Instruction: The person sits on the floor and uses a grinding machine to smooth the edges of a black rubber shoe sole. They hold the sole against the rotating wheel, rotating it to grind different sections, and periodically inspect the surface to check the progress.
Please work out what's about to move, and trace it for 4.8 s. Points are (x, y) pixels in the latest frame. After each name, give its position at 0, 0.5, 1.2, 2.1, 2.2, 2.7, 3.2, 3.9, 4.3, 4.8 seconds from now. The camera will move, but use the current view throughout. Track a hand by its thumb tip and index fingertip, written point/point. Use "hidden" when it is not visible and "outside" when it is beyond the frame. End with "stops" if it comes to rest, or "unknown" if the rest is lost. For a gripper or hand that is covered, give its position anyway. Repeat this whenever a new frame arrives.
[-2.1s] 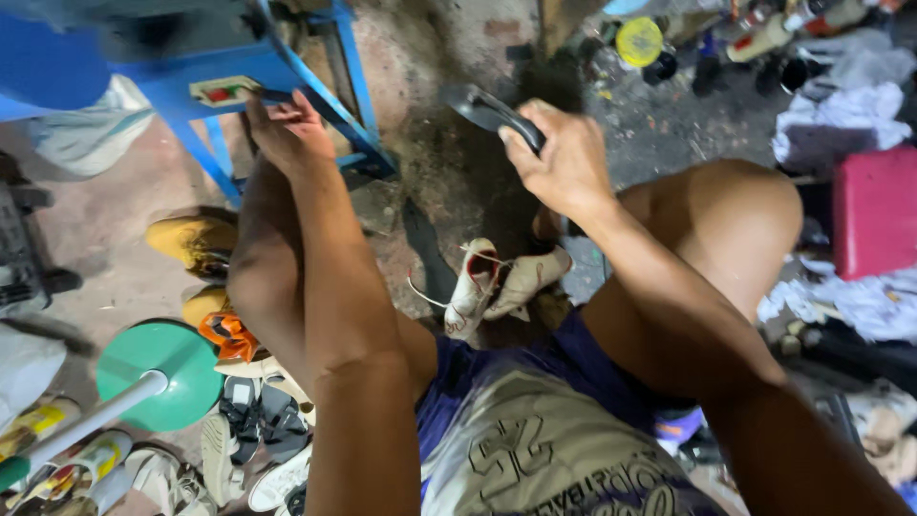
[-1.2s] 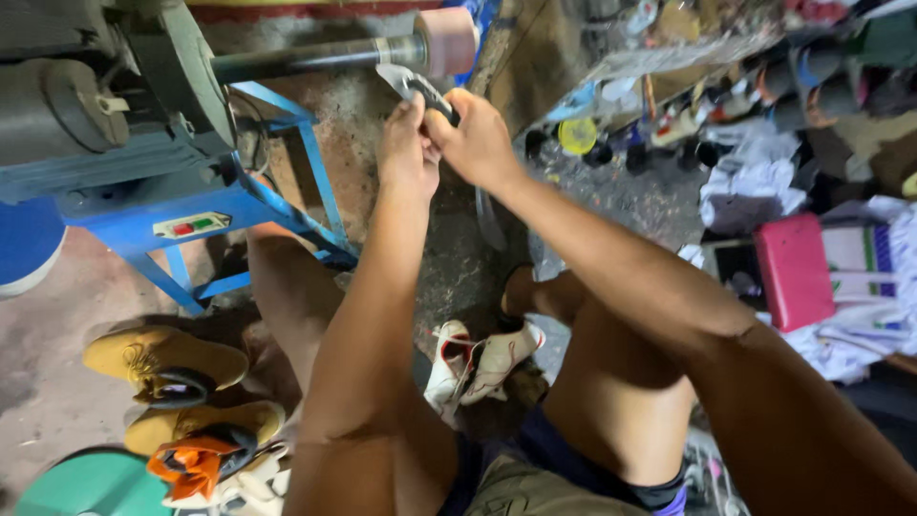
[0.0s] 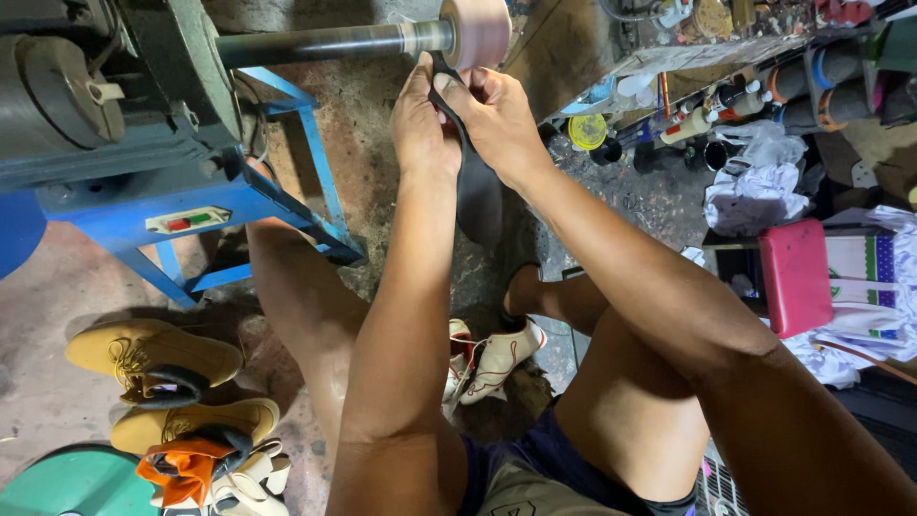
black rubber shoe sole: (470, 155) (468, 154) (461, 160) (463, 151) (461, 149) (463, 151) (451, 137) (461, 162) (462, 156) (473, 179)
left hand: (417, 58)/(435, 60) (418, 63)/(435, 62) (425, 85)/(439, 76) (416, 59)/(420, 43) (413, 56)/(421, 42) (419, 66)/(430, 50) (421, 97)/(432, 89) (438, 122)/(452, 137) (444, 120)/(460, 135) (485, 152)/(472, 137)
right hand: (441, 82)/(438, 97) (441, 85)/(442, 107) (441, 114)/(443, 120) (430, 82)/(431, 86) (430, 79)/(430, 83) (434, 93)/(437, 99) (439, 138)/(445, 126) (473, 125)/(469, 138) (481, 120)/(478, 135) (499, 136)/(495, 142)

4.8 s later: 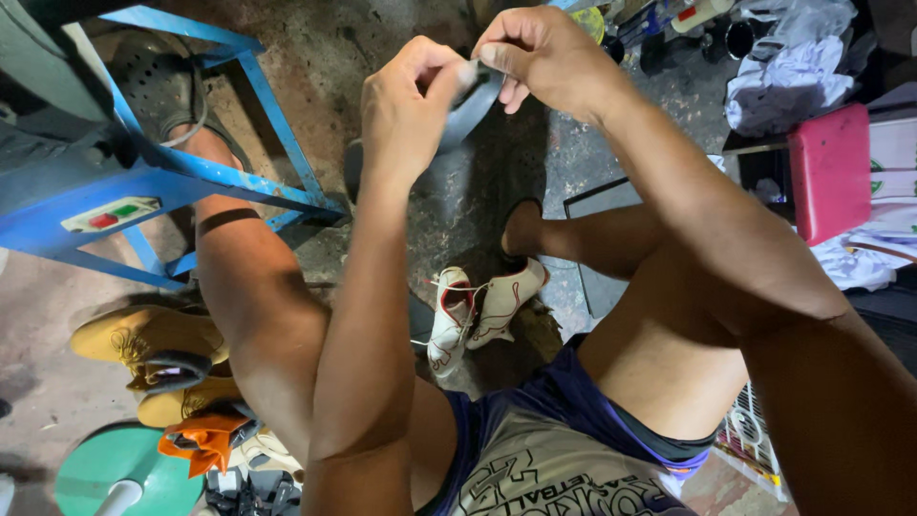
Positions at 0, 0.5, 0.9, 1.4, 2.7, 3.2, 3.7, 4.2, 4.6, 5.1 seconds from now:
black rubber shoe sole: (458, 115) (458, 101) (455, 100) (441, 60) outside outside outside outside outside (379, 16)
left hand: (467, 77)/(447, 59) (464, 117)/(457, 73) (453, 111)/(443, 37) (436, 90)/(385, 34) outside outside outside outside outside (363, 21)/(380, 8)
right hand: (483, 51)/(479, 59) (488, 64)/(479, 75) (465, 118)/(460, 70) (462, 82)/(483, 62) (414, 12)/(403, 36) outside/(396, 29) (404, 0)/(392, 24) outside/(392, 15) (409, 0)/(388, 13) (430, 50)/(401, 35)

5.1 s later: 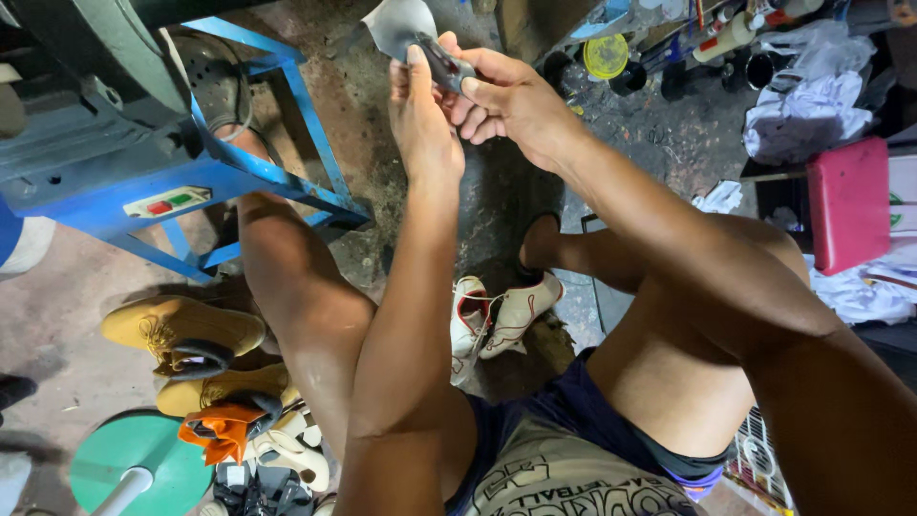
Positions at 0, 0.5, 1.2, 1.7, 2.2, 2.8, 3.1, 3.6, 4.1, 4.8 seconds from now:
black rubber shoe sole: (426, 47) (444, 48) (441, 43) (437, 39) (440, 44) (452, 74) (467, 89) (473, 97) (480, 99) (489, 103)
left hand: (411, 51)/(426, 41) (421, 43)/(436, 42) (404, 6)/outside (398, 3)/(431, 19) (404, 12)/(434, 5) (432, 71)/(448, 77) (449, 85)/(462, 96) (447, 97)/(451, 85) (477, 109)/(454, 77) (475, 108)/(467, 92)
right hand: (468, 80)/(443, 65) (459, 70)/(452, 100) (447, 32)/(443, 66) (448, 20)/(444, 59) (451, 27)/(449, 67) (472, 100)/(465, 106) (479, 83)/(482, 91) (488, 101)/(489, 100) (494, 101)/(497, 108) (493, 104)/(502, 107)

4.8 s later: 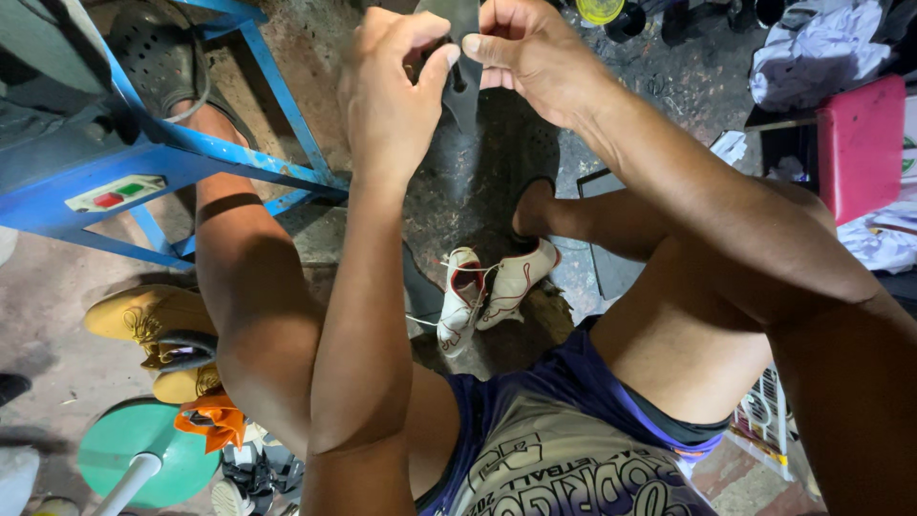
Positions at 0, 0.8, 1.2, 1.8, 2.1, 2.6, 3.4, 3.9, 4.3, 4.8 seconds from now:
black rubber shoe sole: (458, 40) (453, 43) (451, 53) (427, 28) (423, 23) (426, 24) (456, 50) (468, 67) (458, 46) (454, 44)
left hand: (442, 48)/(429, 29) (435, 53)/(423, 29) (385, 29)/(374, 23) (407, 31)/(408, 30) (397, 24)/(396, 12) (386, 22)/(404, 8) (447, 51)/(436, 0) (453, 38)/(451, 21) (435, 24)/(429, 11) (424, 12)/(433, 0)
right hand: (465, 42)/(475, 44) (463, 66)/(462, 12) (470, 58)/(455, 18) (456, 47)/(454, 6) (451, 63)/(447, 26) (444, 78)/(440, 50) (489, 8)/(479, 13) outside/(480, 9) (468, 16)/outside outside/(465, 20)

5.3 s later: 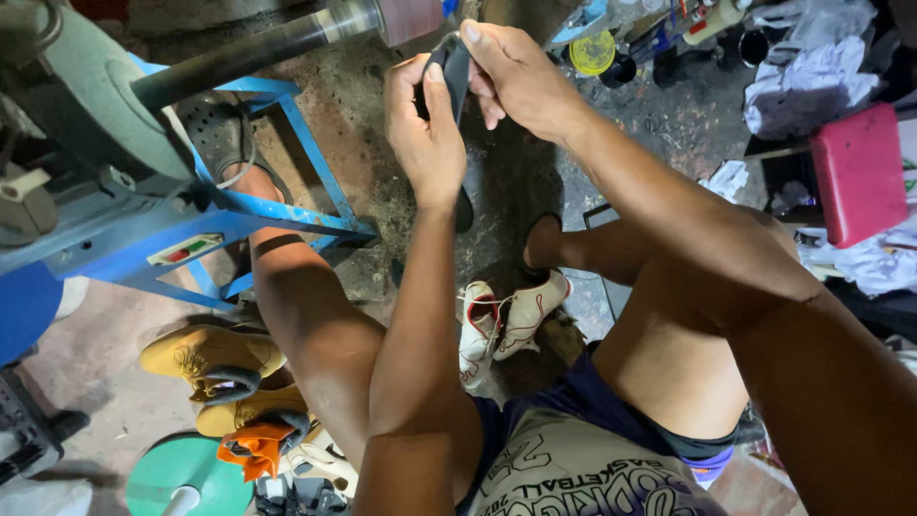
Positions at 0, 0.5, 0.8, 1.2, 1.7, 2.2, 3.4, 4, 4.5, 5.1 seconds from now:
black rubber shoe sole: (456, 89) (457, 100) (455, 104) (455, 95) (454, 88) (466, 89) (471, 104) (463, 111) (484, 113) (476, 117)
left hand: (431, 73)/(431, 62) (430, 70)/(442, 60) (429, 68)/(442, 58) (429, 60)/(442, 51) (431, 60)/(443, 49) (442, 57)/(449, 46) (478, 94)/(448, 72) (460, 90)/(430, 72) (471, 92)/(438, 58) (460, 80)/(445, 77)
right hand: (470, 29)/(470, 75) (464, 23)/(463, 81) (464, 20)/(464, 74) (468, 22)/(468, 71) (469, 26)/(464, 69) (486, 21)/(468, 62) (479, 43)/(477, 45) (473, 65)/(465, 62) (478, 60)/(474, 65) (478, 74)/(468, 75)

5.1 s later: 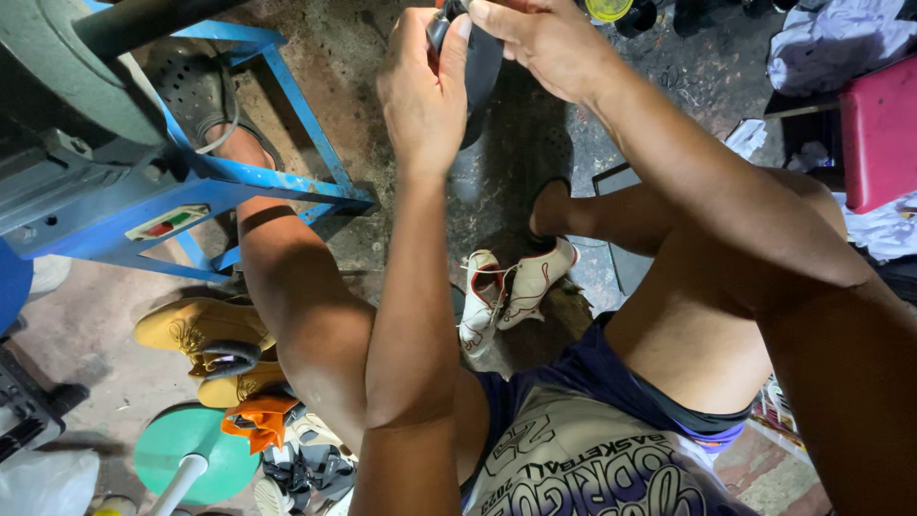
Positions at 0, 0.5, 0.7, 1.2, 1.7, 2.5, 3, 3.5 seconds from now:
black rubber shoe sole: (480, 64) (487, 70) (484, 67) (491, 66) (474, 61) (487, 63) (462, 29) hidden
left hand: (462, 19)/(443, 16) (471, 11)/(459, 5) (453, 2)/outside (445, 1)/(452, 19) outside (418, 20)/outside (420, 22)/outside (437, 26)/outside
right hand: (481, 12)/(470, 13) outside/(467, 2) outside outside outside (473, 28)/outside unknown

